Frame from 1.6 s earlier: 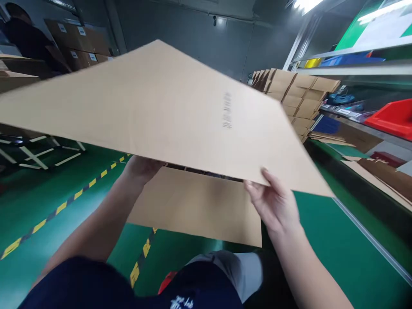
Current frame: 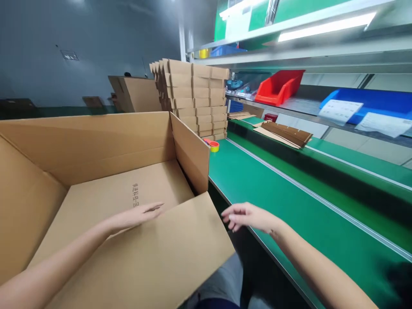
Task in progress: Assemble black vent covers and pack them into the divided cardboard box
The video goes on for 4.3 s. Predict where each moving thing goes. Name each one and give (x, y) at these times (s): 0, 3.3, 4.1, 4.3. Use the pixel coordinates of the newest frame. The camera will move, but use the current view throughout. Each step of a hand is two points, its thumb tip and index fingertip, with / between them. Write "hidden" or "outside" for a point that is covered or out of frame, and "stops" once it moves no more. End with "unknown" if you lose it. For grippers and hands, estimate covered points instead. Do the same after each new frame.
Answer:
cardboard divider grid: (190, 69) (68, 155) (130, 195) (128, 193)
left hand: (159, 214)/(161, 206) outside (38, 241)/(15, 236) (76, 224)/(63, 219)
right hand: (229, 221)/(222, 220) (180, 160)/(177, 162) (180, 188)/(179, 189) (169, 198)/(162, 198)

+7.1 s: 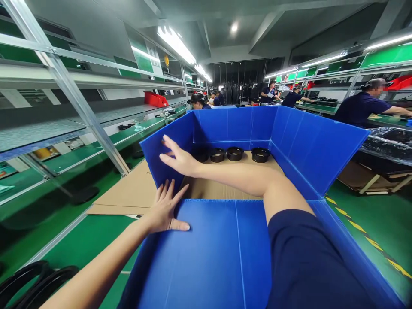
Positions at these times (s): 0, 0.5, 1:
black plastic ring: (235, 154) (237, 152) (211, 175)
black plastic ring: (260, 154) (260, 154) (232, 172)
right hand: (159, 155)/(161, 134) (241, 158)/(244, 156) (219, 173)/(219, 175)

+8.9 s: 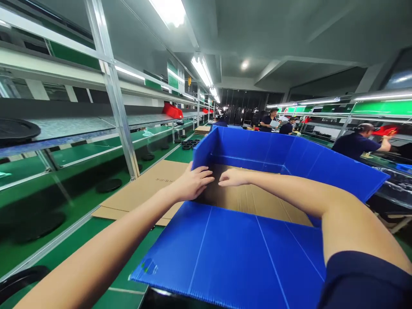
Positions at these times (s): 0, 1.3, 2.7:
blue corrugated plastic box: (257, 197) (262, 203) (249, 203)
left hand: (201, 183)/(209, 179) (203, 197)/(217, 183) (197, 191)/(199, 172)
right hand: (218, 187)/(219, 188) (226, 248)/(221, 216) (304, 179)/(308, 169)

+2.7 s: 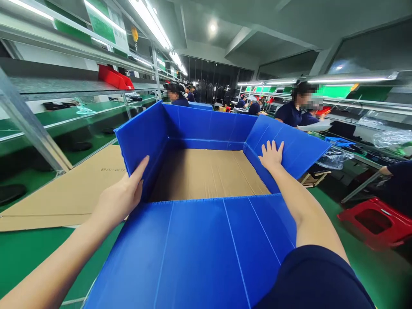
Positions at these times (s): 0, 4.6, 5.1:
blue corrugated plastic box: (209, 185) (226, 194) (226, 194)
brown cardboard liner sheet: (207, 174) hidden (65, 215)
left hand: (143, 181)/(144, 159) outside outside

